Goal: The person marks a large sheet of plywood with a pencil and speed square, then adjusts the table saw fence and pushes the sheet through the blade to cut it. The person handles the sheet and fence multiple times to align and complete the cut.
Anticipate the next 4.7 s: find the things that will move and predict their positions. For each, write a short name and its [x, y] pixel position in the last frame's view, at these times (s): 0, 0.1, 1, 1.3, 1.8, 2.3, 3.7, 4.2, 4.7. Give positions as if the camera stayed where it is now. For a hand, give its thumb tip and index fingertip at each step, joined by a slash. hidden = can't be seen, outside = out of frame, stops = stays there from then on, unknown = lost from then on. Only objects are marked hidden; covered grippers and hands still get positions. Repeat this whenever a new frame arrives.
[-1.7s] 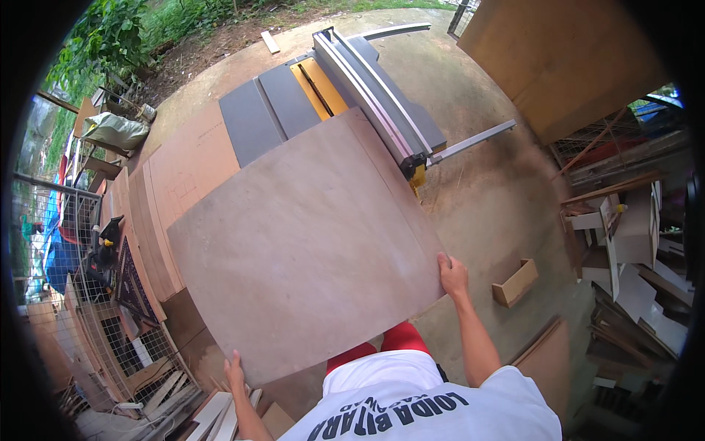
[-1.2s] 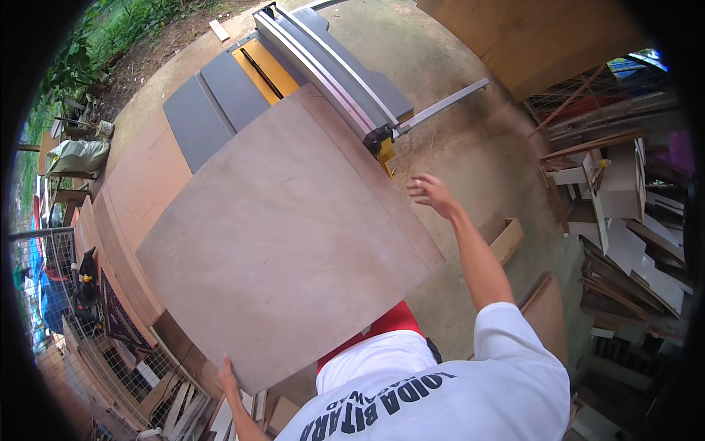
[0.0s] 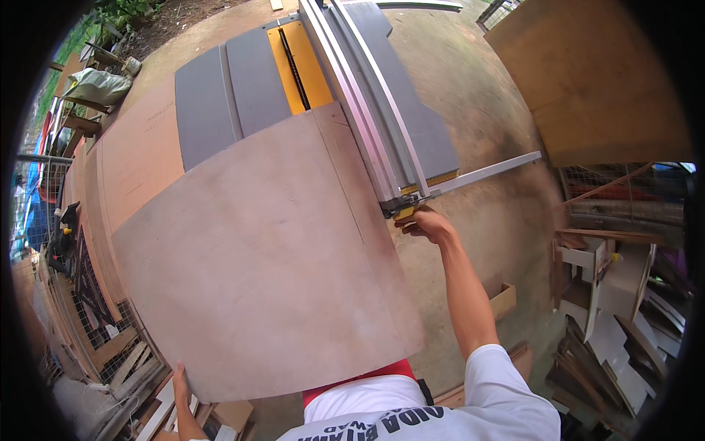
aluminum table saw fence: [367, 97] [370, 102] [367, 114] [367, 114] [367, 114] [367, 114] [367, 115] [369, 119] [371, 129]
left hand: [179, 361]/[186, 360] [177, 362]/[184, 361] [174, 366]/[178, 364] [174, 364]/[179, 362] [234, 178]/[225, 160] [284, 125]/[253, 107] [284, 120]/[253, 105] [284, 120]/[255, 106] [284, 117]/[258, 102]
right hand: [400, 218]/[397, 218] [397, 220]/[394, 220] [395, 283]/[397, 267] [391, 278]/[396, 257] [392, 274]/[398, 254] [423, 230]/[421, 221] [402, 222]/[398, 221] [400, 221]/[400, 220] [403, 222]/[401, 216]

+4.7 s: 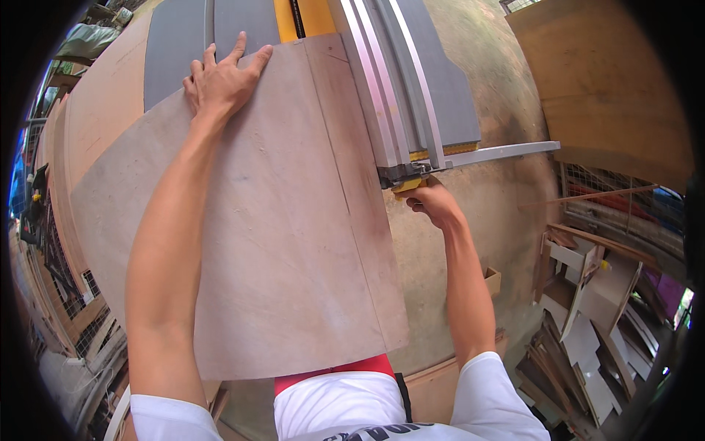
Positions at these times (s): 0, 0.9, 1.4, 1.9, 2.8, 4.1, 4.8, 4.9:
large plywood sheet: [245, 212] [243, 205] [238, 202] [234, 216] [219, 233] [243, 193] [243, 204] [243, 202]
aluminum table saw fence: [386, 66] [373, 35] stops
left hand: [268, 53]/[240, 37] [264, 58]/[245, 42] [262, 61]/[244, 45] [280, 52]/[256, 33] [146, 317]/[144, 317] [140, 332]/[136, 319] stops
right hand: [401, 193]/[400, 186] [439, 123]/[434, 120] [431, 120]/[424, 121] [397, 301]/[393, 303] [399, 274]/[398, 274] [254, 299]/[260, 297] [254, 276]/[261, 274] [256, 273]/[264, 272]

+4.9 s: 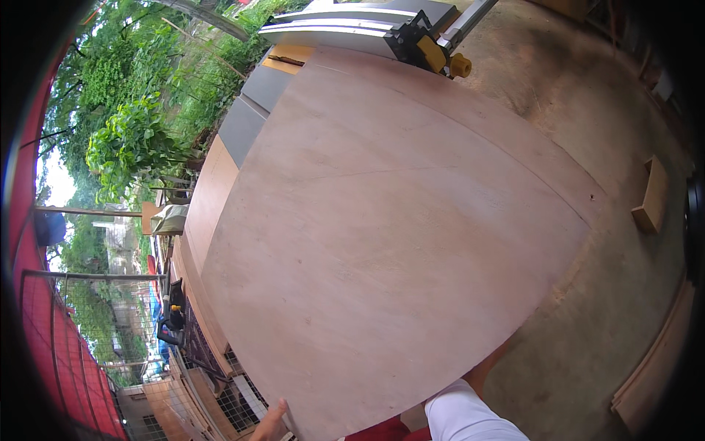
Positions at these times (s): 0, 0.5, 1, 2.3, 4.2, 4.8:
large plywood sheet: [377, 232] [381, 234] [371, 224] [343, 240] [329, 221] [326, 217]
left hand: [288, 390]/[291, 391] [281, 397]/[285, 398] [283, 394]/[285, 394] [304, 385]/[293, 398] [284, 371]/[284, 383] [282, 365]/[277, 377]
right hand: [432, 314]/[442, 313] [433, 290]/[443, 289] [454, 275]/[463, 276] [549, 236]/[560, 254] [524, 216]/[538, 237] [514, 207]/[527, 227]

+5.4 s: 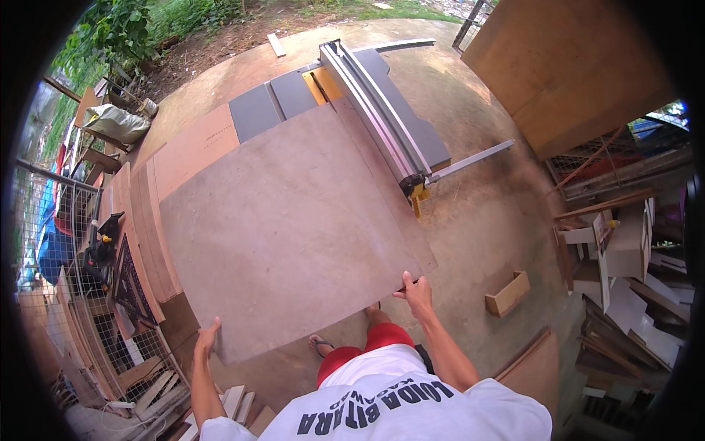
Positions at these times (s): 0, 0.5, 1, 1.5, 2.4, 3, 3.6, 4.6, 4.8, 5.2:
large plywood sheet: [292, 226] [287, 220] [287, 214] [284, 208] [284, 204] [278, 197] [280, 196] [280, 186] [280, 184] [277, 177]
left hand: [219, 318]/[207, 325] [216, 310]/[201, 320] [214, 306]/[196, 316] [209, 299]/[198, 308] [206, 291]/[196, 299] [204, 286]/[184, 306] [293, 306]/[276, 263] [298, 296]/[297, 253] [296, 293]/[297, 251] [294, 288]/[294, 245]
right hand: [405, 271]/[407, 282] [403, 263]/[402, 271] [392, 258]/[398, 261] [389, 251]/[396, 256] [386, 241]/[394, 249] [382, 234]/[392, 240] [381, 230]/[390, 236] [332, 280]/[326, 238] [330, 277]/[325, 236] [329, 272]/[322, 231]

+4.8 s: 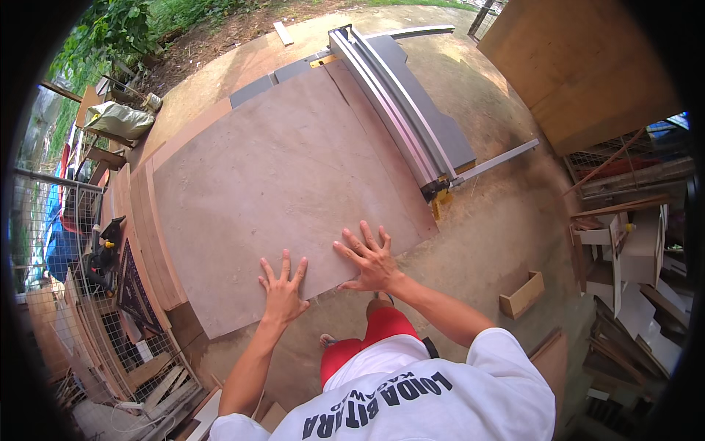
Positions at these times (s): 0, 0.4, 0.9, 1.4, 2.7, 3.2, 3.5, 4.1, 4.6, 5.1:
large plywood sheet: [286, 187] [283, 180] [281, 172] [275, 166] [276, 150] [275, 141] [274, 142] [272, 142] [270, 141] [268, 136]
left hand: [307, 305]/[306, 260] [304, 300]/[303, 255] [300, 293]/[300, 247] [296, 283]/[295, 237] [283, 265]/[285, 217] [282, 261]/[281, 208] [285, 256]/[280, 205] [291, 241]/[281, 212] unknown
right hand: [342, 289]/[337, 245] [342, 284]/[334, 240] [339, 277]/[330, 232] [334, 268]/[325, 223] [322, 247]/[314, 202] [317, 240]/[310, 194] [315, 240]/[307, 193] [305, 235]/[303, 200] [305, 231]/[302, 195] [301, 225]/[297, 191]

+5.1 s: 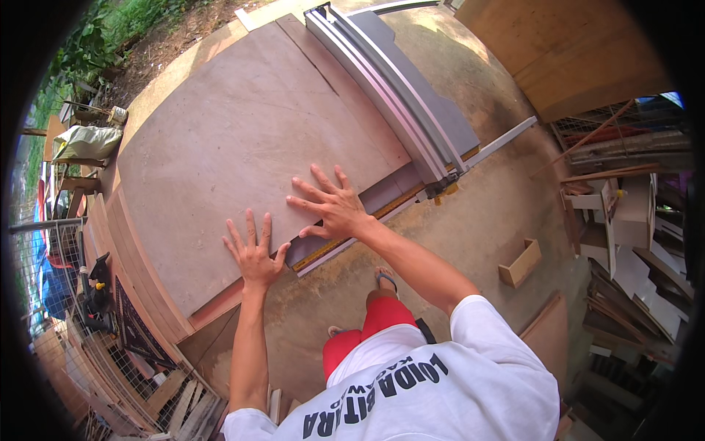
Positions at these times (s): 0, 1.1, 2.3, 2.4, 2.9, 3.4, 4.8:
large plywood sheet: [249, 142] [243, 128] [239, 120] [238, 119] [235, 121] [231, 120] hidden
left hand: [287, 244]/[269, 214] [275, 225]/[257, 195] [264, 209]/[248, 180] [264, 208]/[247, 179] [268, 200]/[247, 171] [269, 199]/[247, 170] unknown

